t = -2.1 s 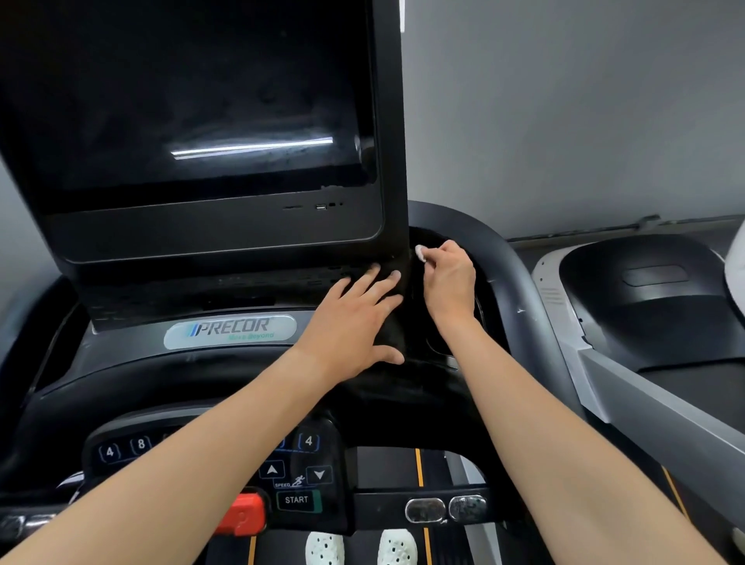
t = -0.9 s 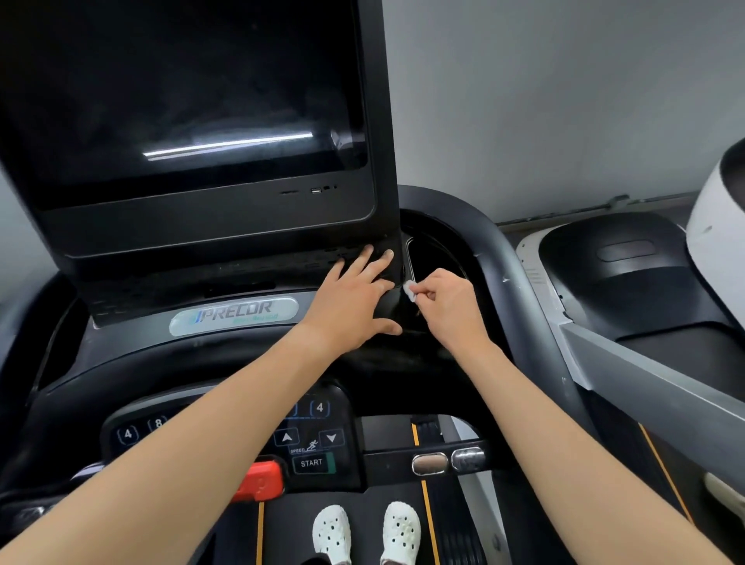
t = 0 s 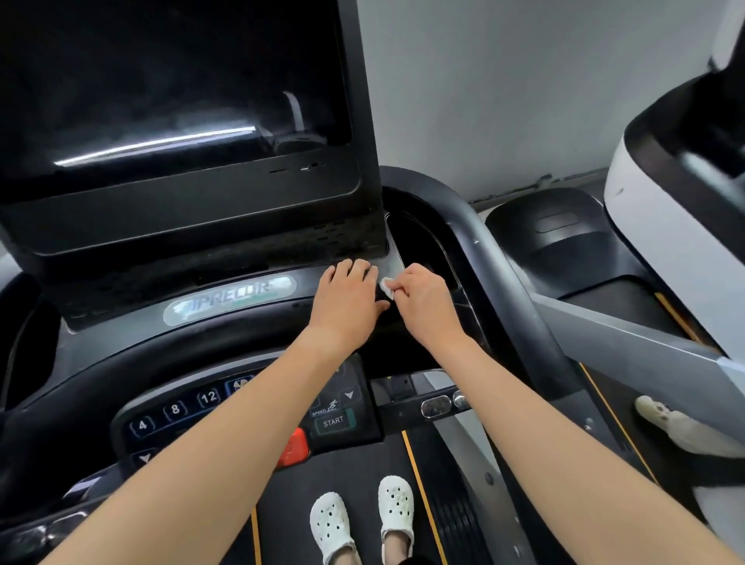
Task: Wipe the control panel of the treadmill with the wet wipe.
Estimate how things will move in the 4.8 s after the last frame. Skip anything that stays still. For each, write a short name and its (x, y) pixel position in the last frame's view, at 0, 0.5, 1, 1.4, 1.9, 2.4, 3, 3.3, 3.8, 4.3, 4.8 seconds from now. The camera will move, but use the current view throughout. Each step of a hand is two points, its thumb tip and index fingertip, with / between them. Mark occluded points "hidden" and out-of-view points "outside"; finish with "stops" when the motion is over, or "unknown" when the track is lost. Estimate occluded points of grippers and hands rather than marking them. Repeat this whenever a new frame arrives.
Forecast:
white wet wipe: (388, 287) (447, 291) (457, 297) (464, 306) (466, 307) (464, 301) (468, 310) (476, 329) (470, 310) (463, 293) (460, 293)
left hand: (387, 298)/(372, 264) (410, 308)/(416, 280) (436, 320)/(431, 300) (439, 318)/(434, 297) (438, 321)/(433, 297) (436, 324)/(432, 300) (417, 329)/(429, 302) (415, 332)/(429, 300) (417, 331)/(429, 298) (418, 333)/(429, 297) (421, 326)/(435, 290)
right hand: (397, 282)/(393, 297) (462, 293)/(448, 293) (463, 325)/(461, 297) (467, 334)/(471, 314) (470, 332)/(466, 314) (468, 323)/(467, 300) (474, 345)/(478, 319) (477, 371)/(488, 339) (472, 346)/(477, 316) (467, 331)/(468, 305) (465, 322)/(461, 298)

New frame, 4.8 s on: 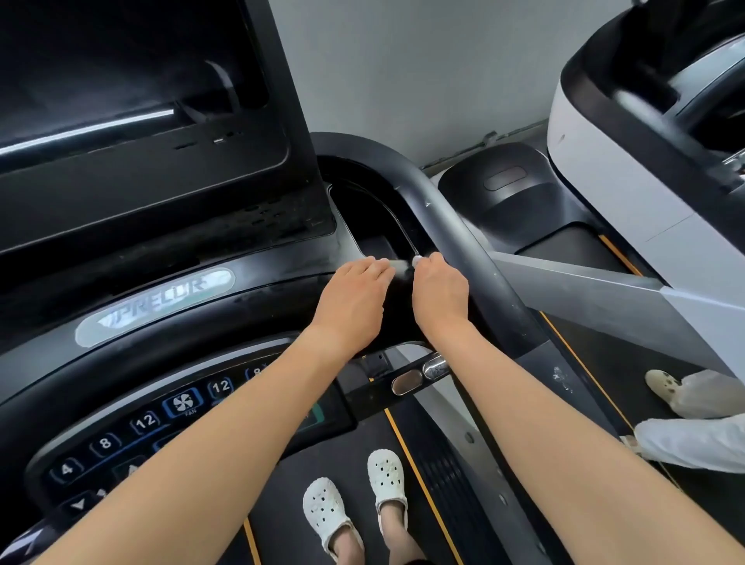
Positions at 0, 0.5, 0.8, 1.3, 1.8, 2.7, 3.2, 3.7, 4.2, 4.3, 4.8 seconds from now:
white wet wipe: (417, 261) (391, 279) (381, 281) (364, 273) (348, 285) (372, 317) (348, 371) (364, 399) (357, 391) (361, 384) (366, 381)
left hand: (380, 302)/(390, 262) (362, 294)/(352, 265) (362, 294)/(352, 268) (346, 299)/(353, 266) (329, 301)/(334, 266) (330, 308)/(323, 277) (292, 372)/(284, 323) (326, 446)/(318, 391) (334, 445)/(326, 401) (333, 444)/(326, 398) (333, 440)/(329, 382)
right hand: (426, 290)/(418, 266) (405, 290)/(402, 293) (395, 295)/(385, 297) (374, 290)/(365, 293) (366, 289)/(353, 298) (388, 323)/(377, 323) (336, 371)/(342, 367) (378, 398)/(373, 411) (354, 417)/(363, 414) (367, 401)/(365, 401) (379, 400)/(372, 398)

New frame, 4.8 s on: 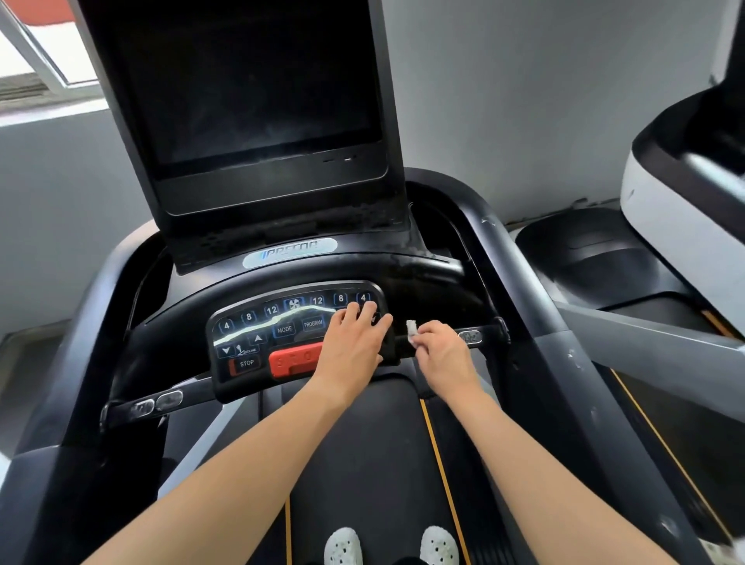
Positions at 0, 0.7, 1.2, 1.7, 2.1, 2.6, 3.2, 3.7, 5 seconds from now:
white wet wipe: (412, 330) (417, 323) (398, 327) (405, 324) (431, 321) (456, 322) (433, 320) (428, 326) (452, 325)
left hand: (381, 357)/(386, 313) (383, 354)/(387, 308) (382, 354)/(388, 309) (382, 353)/(388, 308) (375, 355)/(386, 311) (390, 355)/(394, 322) (395, 359)/(397, 334) (395, 358)/(397, 334) (425, 352)/(418, 342)
right hand: (420, 345)/(414, 344) (430, 340)/(424, 332) (411, 335)/(401, 331) (420, 341)/(412, 335) (441, 339)/(435, 334) (466, 342)/(459, 335) (445, 337)/(436, 334) (443, 345)/(435, 339) (473, 348)/(459, 337)

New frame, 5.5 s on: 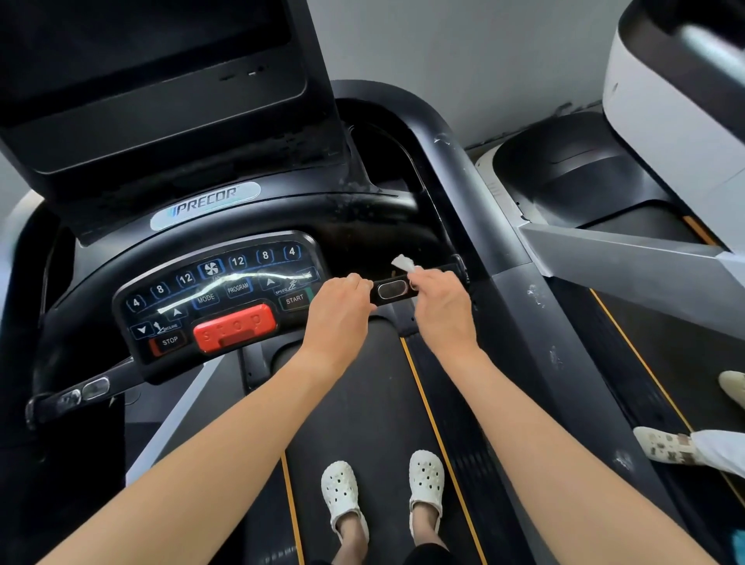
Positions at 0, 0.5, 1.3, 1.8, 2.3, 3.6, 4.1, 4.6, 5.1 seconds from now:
white wet wipe: (404, 263) (428, 256) (452, 271) (449, 261) stops
left hand: (371, 307)/(363, 294) (373, 302)/(365, 292) (403, 294)/(392, 279) (401, 292)/(391, 275) (423, 286)/(416, 263) stops
right hand: (429, 288)/(415, 283) (450, 285)/(432, 277) (459, 315)/(456, 290) (456, 305)/(453, 281) (461, 296)/(456, 288) (458, 311)/(463, 268) (447, 284)/(460, 268) (451, 289)/(461, 272) (449, 283)/(461, 267)

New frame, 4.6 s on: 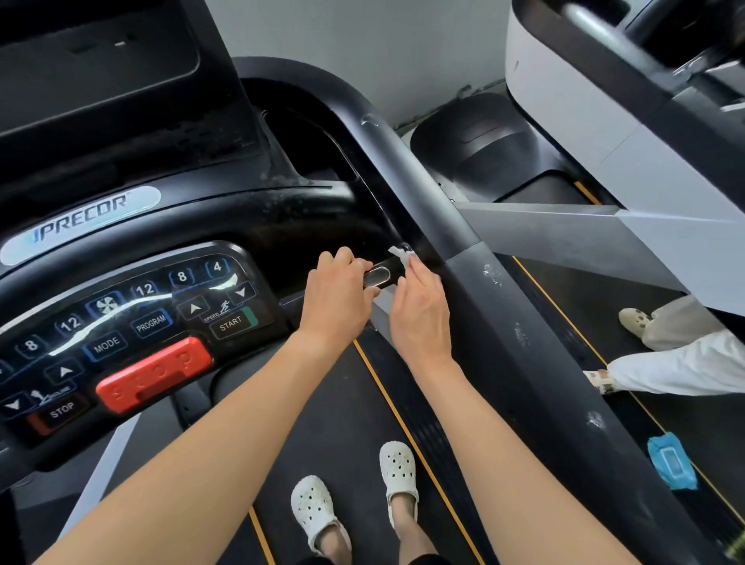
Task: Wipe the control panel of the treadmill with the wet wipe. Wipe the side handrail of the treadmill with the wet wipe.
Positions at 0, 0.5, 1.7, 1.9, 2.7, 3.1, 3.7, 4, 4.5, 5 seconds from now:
white wet wipe: (400, 255) (402, 251) (398, 245) (386, 238) (408, 263) (404, 251) (401, 251) (388, 239) (415, 228) (435, 170)
left hand: (376, 284)/(364, 259) (376, 284)/(364, 258) (375, 284)/(365, 259) (374, 283)/(364, 262) (376, 284)/(364, 259) (375, 283)/(364, 260) (376, 283)/(365, 257) (373, 283)/(365, 262) (379, 275)/(370, 265) (441, 166)/(435, 173)
right hand: (406, 281)/(412, 261) (403, 275)/(412, 256) (400, 272)/(406, 252) (396, 260)/(401, 241) (412, 283)/(419, 263) (404, 277)/(413, 254) (403, 278)/(412, 252) (401, 262)/(408, 236) (439, 251)/(422, 245) (459, 176)/(447, 146)

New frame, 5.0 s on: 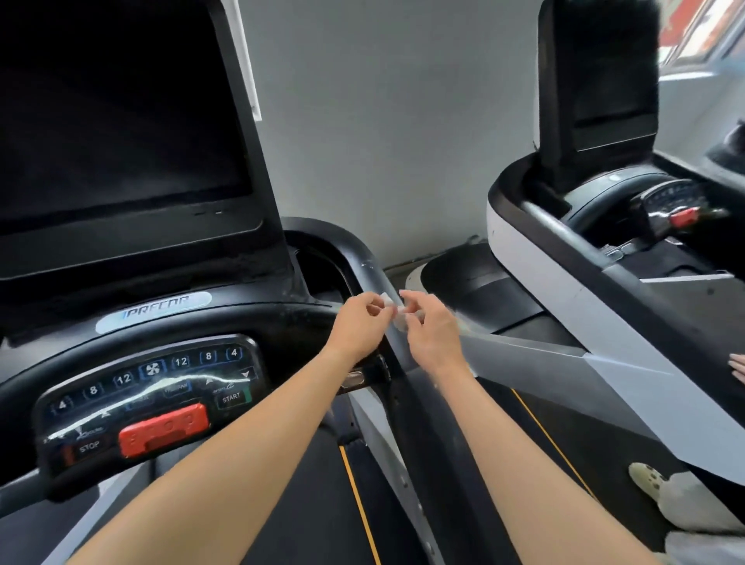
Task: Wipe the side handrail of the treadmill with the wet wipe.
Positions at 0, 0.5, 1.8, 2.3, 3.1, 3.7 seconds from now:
white wet wipe: (392, 305) (349, 271) (326, 235) (310, 224) (332, 236) (340, 240)
left hand: (395, 303)/(392, 307) (329, 263)/(336, 263) (319, 257)/(312, 231) (312, 257)/(306, 232) (311, 247)/(308, 224) (310, 253)/(317, 226)
right hand: (408, 311)/(402, 291) (361, 273)/(363, 260) (342, 237)/(342, 241) (317, 226)/(320, 231) (346, 236)/(339, 236) (352, 238)/(349, 240)

